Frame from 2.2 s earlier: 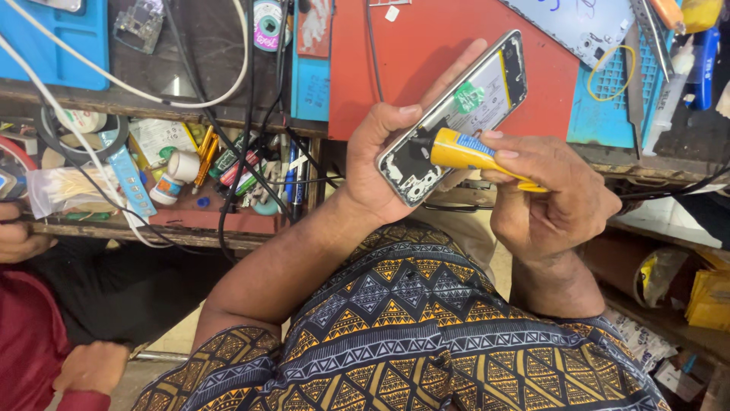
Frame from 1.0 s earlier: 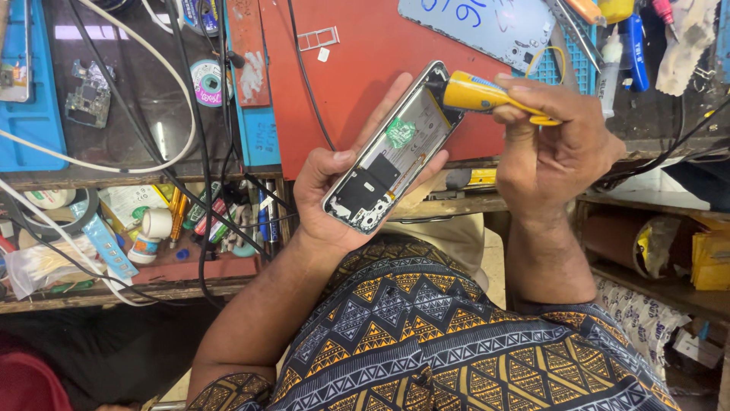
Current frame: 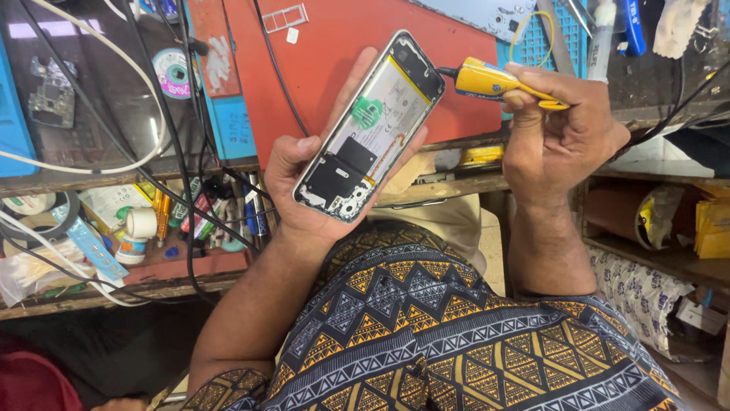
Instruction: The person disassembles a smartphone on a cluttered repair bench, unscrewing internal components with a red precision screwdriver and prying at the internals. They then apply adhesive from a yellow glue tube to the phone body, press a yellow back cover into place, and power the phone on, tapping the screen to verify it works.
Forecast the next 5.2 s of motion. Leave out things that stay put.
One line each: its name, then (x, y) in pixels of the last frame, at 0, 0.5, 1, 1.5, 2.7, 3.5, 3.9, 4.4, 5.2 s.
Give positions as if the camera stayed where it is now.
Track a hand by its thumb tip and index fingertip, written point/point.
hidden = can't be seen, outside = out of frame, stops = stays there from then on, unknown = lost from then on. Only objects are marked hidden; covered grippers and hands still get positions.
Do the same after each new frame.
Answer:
smartphone: (370, 128) (367, 122) (363, 121) (363, 119) (370, 110) (371, 105) (351, 124) (295, 177) (284, 185)
yellow glue tube: (495, 82) (497, 101) (474, 126) (450, 158) (414, 215) (386, 191) (499, 71) (454, 66) (454, 66)
yellow phone back cover with gray inner side: (479, 9) (479, 9) (479, 9) (479, 9) (479, 9) (479, 9) (479, 9) outside (528, 187)
left hand: (305, 146)/(372, 52) (302, 145)/(362, 51) (295, 141)/(356, 51) (296, 131)/(357, 66) (312, 114)/(358, 74) (318, 120)/(367, 46) (283, 138)/(350, 47) (220, 201)/(297, 127) (194, 210)/(274, 100)
right hand: (524, 83)/(536, 77) (522, 101)/(532, 94) (502, 127)/(510, 121) (473, 151)/(483, 153) (435, 201)/(445, 204) (412, 178)/(418, 179) (521, 74)/(532, 61) outside (578, 150)/(585, 130)

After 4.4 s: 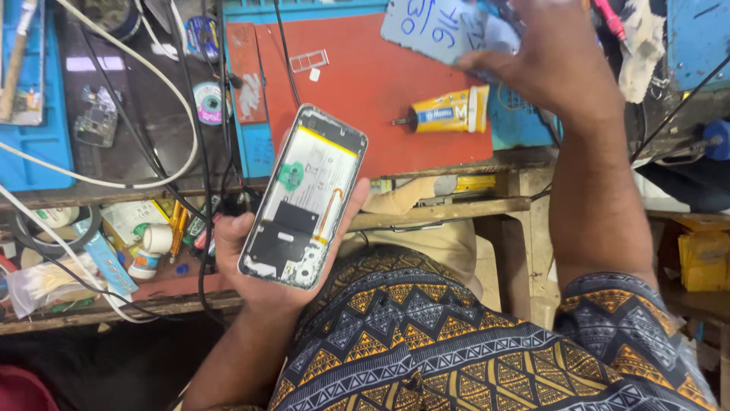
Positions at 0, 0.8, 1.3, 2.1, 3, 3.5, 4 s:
smartphone: (303, 198) (295, 202) (375, 243) (384, 237) (384, 236) (387, 237) (401, 224)
yellow phone back cover with gray inner side: (449, 27) (510, 212) (551, 338) (462, 292) (364, 243) (367, 243) (383, 230)
left hand: (236, 216)/(308, 154) (217, 220)/(291, 130) (293, 211)/(396, 190) (314, 186)/(399, 193) (329, 188)/(387, 198) (332, 188)/(388, 200) (370, 238)/(386, 203)
right hand: (475, 55)/outside (555, 182)/(559, 164) (598, 277)/(582, 264) (523, 337)/(511, 311) (393, 283)/(356, 261) (391, 283)/(352, 262) (402, 268)/(377, 235)

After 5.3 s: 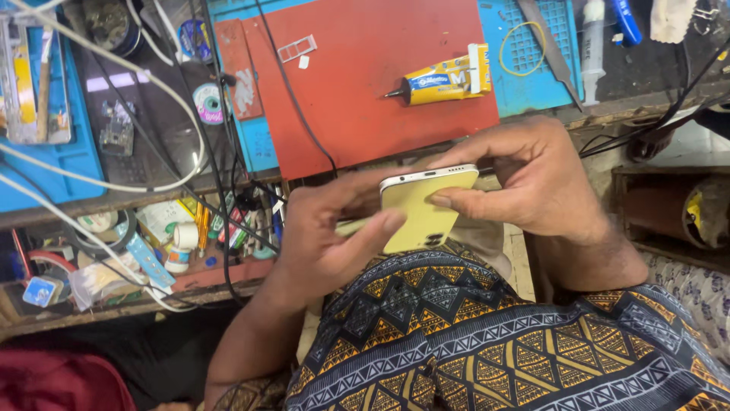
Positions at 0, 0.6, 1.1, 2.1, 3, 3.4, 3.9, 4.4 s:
smartphone: (424, 208) (425, 196) (415, 190) (397, 164) (436, 192) (420, 194) (364, 194) (339, 167)
yellow phone back cover with gray inner side: (424, 212) (425, 201) (416, 195) (396, 167) (438, 197) (419, 199) hidden hidden
left hand: (394, 216)/(402, 176) (399, 184)/(404, 163) (382, 180)/(385, 161) (363, 174)/(339, 152) (412, 202)/(416, 187) (397, 191)/(399, 167) (405, 230)/(354, 139) (261, 160)/(366, 115)
right hand: (449, 204)/(440, 172) (456, 174)/(451, 152) (447, 169)/(437, 137) (445, 173)/(446, 149) (450, 163)/(451, 150) (445, 176)/(445, 157) (413, 182)/(408, 158) unknown

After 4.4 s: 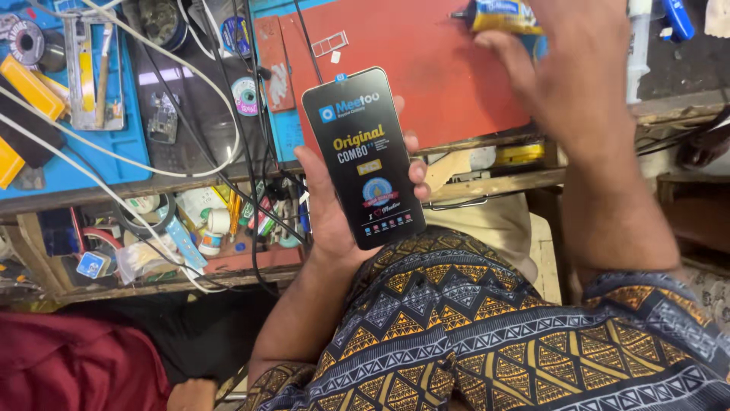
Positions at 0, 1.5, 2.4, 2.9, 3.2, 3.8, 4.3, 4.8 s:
smartphone: (364, 159) (424, 71) (407, 59) stops
left hand: (290, 149)/(393, 108) (357, 59)/(446, 55) (346, 49)/(422, 39) (343, 45)/(430, 29) (346, 51)/(425, 38) (344, 53)/(424, 37) (343, 53)/(423, 32) (344, 59)/(419, 41)

